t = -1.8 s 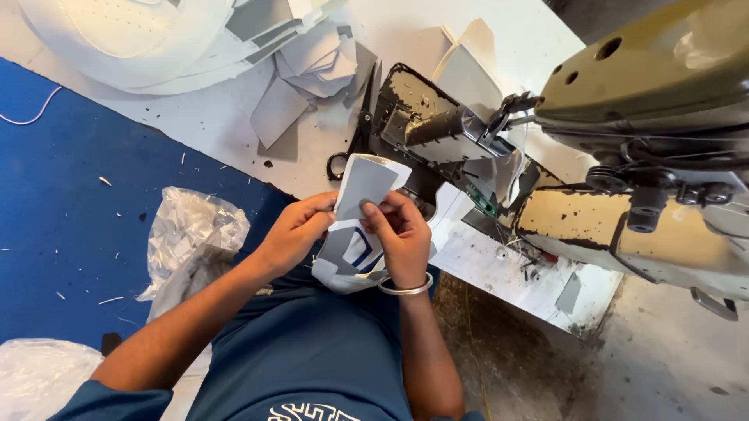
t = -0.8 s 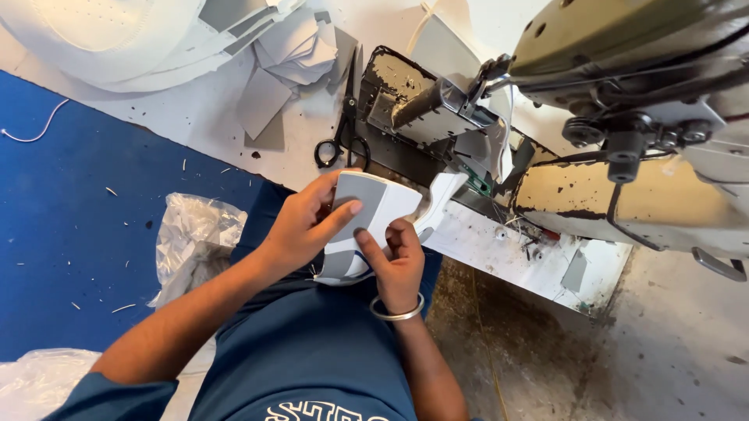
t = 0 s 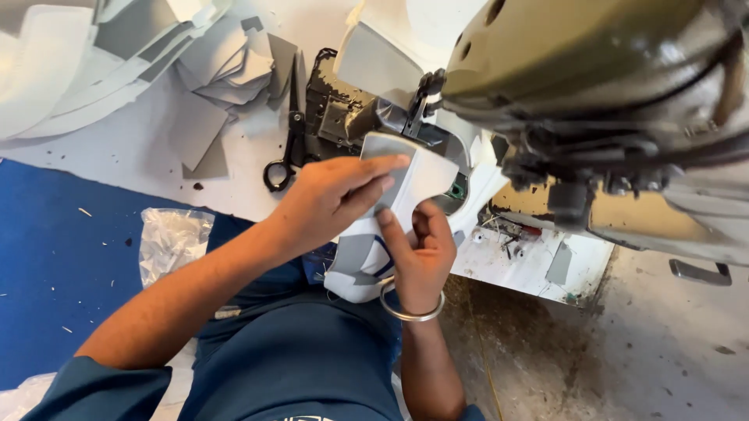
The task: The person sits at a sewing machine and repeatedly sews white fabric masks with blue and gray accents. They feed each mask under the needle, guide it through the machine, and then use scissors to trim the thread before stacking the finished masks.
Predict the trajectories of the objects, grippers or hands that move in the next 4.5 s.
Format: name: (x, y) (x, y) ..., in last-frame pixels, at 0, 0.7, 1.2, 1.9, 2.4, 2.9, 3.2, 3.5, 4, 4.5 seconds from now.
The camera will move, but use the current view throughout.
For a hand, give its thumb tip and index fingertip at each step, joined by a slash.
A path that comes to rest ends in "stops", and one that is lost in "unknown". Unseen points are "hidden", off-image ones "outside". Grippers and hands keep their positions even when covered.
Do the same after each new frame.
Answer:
black scissors: (294, 131) (294, 131) (294, 131) (294, 131) (294, 131) (278, 134) (290, 134) (332, 166) (293, 163) (276, 156)
white fabric mask with blue and gray accents: (392, 68) (392, 68) (392, 68) (392, 68) (392, 68) (330, 8) outside outside outside hidden
white fabric mask with blue and gray accents: (377, 228) (378, 178) (393, 163) (417, 110) (395, 64) stops
small gray fabric patch: (384, 166) (385, 106) (399, 76) (383, 72) (375, 55) hidden hidden hidden hidden hidden
left hand: (383, 187)/(401, 157) (379, 149)/(395, 113) (397, 111)/(409, 77) (398, 116)/(404, 53) (399, 91)/(388, 25) outside outside outside outside (190, 148)/(144, 104)
right hand: (384, 216)/(403, 207) (393, 164)/(430, 151) (414, 164)/(441, 139) (451, 129)/(473, 106) (466, 110)/(491, 79) (262, 166)/(297, 147) (268, 171)/(296, 160) (297, 188)/(305, 190) (265, 166)/(271, 174) (283, 202)/(303, 192)

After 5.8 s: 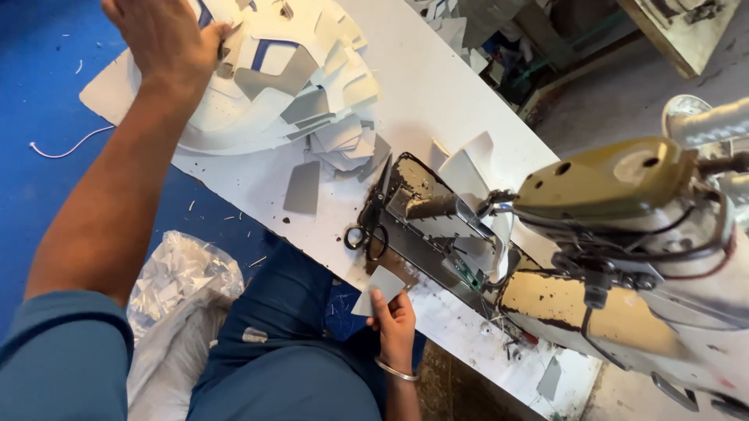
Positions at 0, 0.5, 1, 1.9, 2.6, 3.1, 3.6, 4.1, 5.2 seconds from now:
white fabric mask with blue and gray accents: hidden (346, 239) (360, 283) (359, 282) (376, 296) (423, 287) (439, 246) (445, 235) (476, 213)
small gray fabric patch: (379, 291) (461, 306) (402, 270) (369, 240) (375, 268) (447, 250) (477, 195) (480, 181) (478, 174)
right hand: (378, 291)/(377, 286) (452, 315)/(452, 310) (402, 289)/(406, 280) (369, 262)/(389, 246) (369, 304)/(381, 305) (424, 288)/(442, 277) (455, 234)/(465, 220) (456, 235)/(484, 224) (504, 220)/(515, 211)

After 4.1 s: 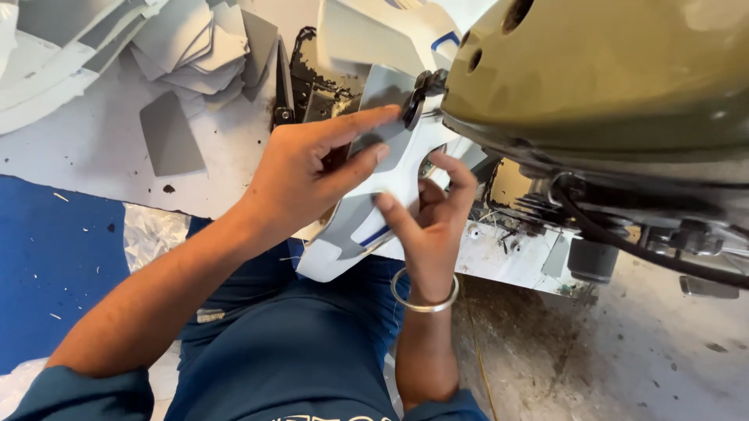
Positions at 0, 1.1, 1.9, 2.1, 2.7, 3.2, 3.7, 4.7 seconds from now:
black scissors: (283, 108) (283, 108) (284, 120) (287, 137) (293, 134) (299, 149) (310, 135) (291, 176)
white fabric mask with blue and gray accents: (386, 33) (386, 33) outside outside outside outside outside outside
white fabric mask with blue and gray accents: (374, 193) (424, 138) (403, 55) stops
small gray fabric patch: (384, 108) (385, 87) hidden hidden hidden hidden hidden hidden
left hand: (379, 157)/(393, 110) (411, 129)/(412, 69) outside outside outside outside outside outside
right hand: (387, 195)/(434, 159) (469, 141)/(489, 115) (263, 172)/(294, 164) (268, 185)/(285, 186) (251, 169)/(254, 163) (273, 170)/(274, 168) (289, 212)/(282, 191) (260, 210)/(296, 215)

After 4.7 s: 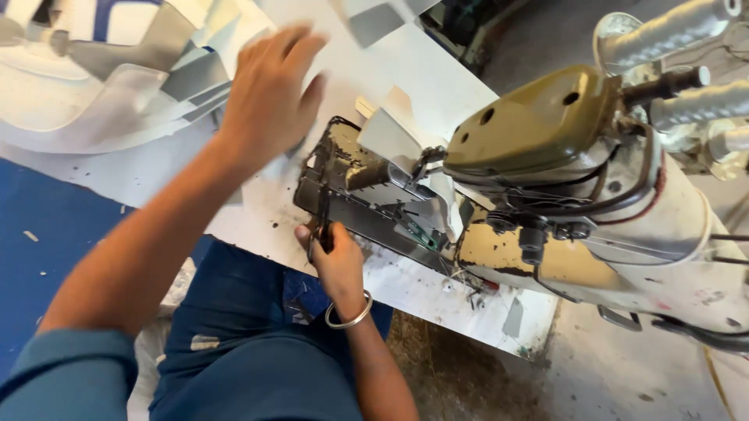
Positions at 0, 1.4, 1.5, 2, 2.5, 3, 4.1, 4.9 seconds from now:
black scissors: (323, 205) (318, 171) stops
white fabric mask with blue and gray accents: hidden hidden (127, 116) (321, 274) (316, 284) (317, 285) (377, 245) (383, 215)
small gray fabric patch: hidden (382, 290) (398, 278) (408, 276) (326, 237) (318, 241) (378, 202) (382, 165)
right hand: (299, 226)/(319, 236) (386, 295)/(377, 294) (402, 293)/(396, 292) (419, 296)/(419, 295) (325, 264)/(329, 247) (323, 266)/(348, 244) (387, 237)/(400, 224) (398, 208)/(424, 198)

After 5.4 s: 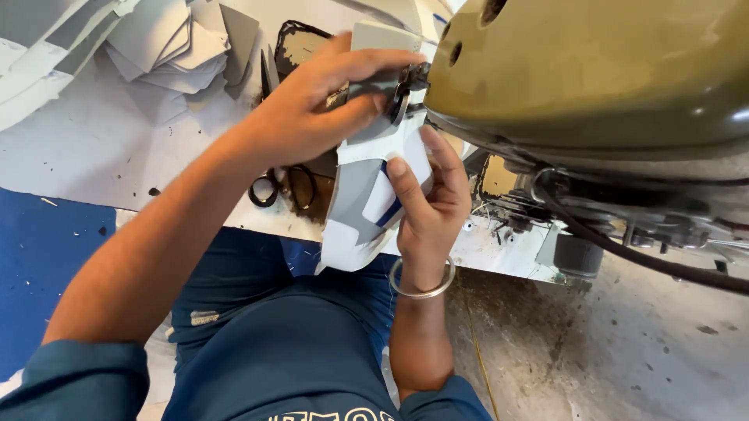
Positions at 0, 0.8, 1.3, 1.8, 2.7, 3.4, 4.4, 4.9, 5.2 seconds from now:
black scissors: (279, 178) (279, 178) (279, 178) (267, 165) (204, 143) (145, 273) stops
white fabric mask with blue and gray accents: (404, 14) (404, 14) (404, 14) outside hidden hidden hidden hidden hidden
white fabric mask with blue and gray accents: (374, 170) (408, 123) (386, 53) stops
white fabric mask with blue and gray accents: hidden hidden hidden hidden hidden hidden hidden (235, 303) (300, 271)
small gray fabric patch: (377, 64) (352, 65) hidden hidden hidden hidden hidden hidden hidden
small gray fabric patch: hidden hidden hidden hidden hidden (113, 95) (358, 250) (424, 255) (390, 251)
left hand: (380, 100)/(409, 61) (390, 106)/(387, 45) (311, 80)/(298, 68) outside unknown
right hand: (398, 164)/(423, 130) (467, 121)/(495, 89) (341, 198)/(362, 198) (275, 201)/(288, 200) (260, 165)/(287, 168) (277, 235)/(290, 227) (356, 261)/(364, 249) (434, 269)/(432, 263) (401, 265)/(404, 255)

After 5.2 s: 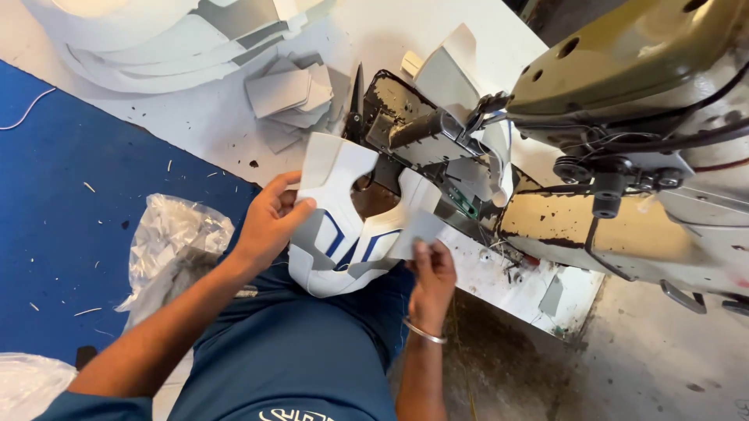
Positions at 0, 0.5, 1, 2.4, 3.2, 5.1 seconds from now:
black scissors: (353, 119) (353, 119) (353, 119) (353, 119) (353, 119) (376, 92)
white fabric mask with blue and gray accents: (459, 84) (459, 84) (459, 84) (459, 84) (459, 84) outside
white fabric mask with blue and gray accents: (351, 228) (346, 231) (343, 228) (433, 177) (440, 147) (458, 57)
small gray fabric patch: (417, 235) (354, 186) (345, 178) (445, 130) (452, 86) hidden
left hand: (311, 203)/(312, 177) (314, 207)/(333, 192) (328, 205)/(340, 189) (450, 129)/(465, 111) (453, 110)/(466, 80) outside
right hand: (425, 247)/(427, 241) (360, 197)/(365, 188) (347, 195)/(366, 184) (445, 167)/(454, 155) (447, 158)/(470, 144) (346, 156)/(372, 146)

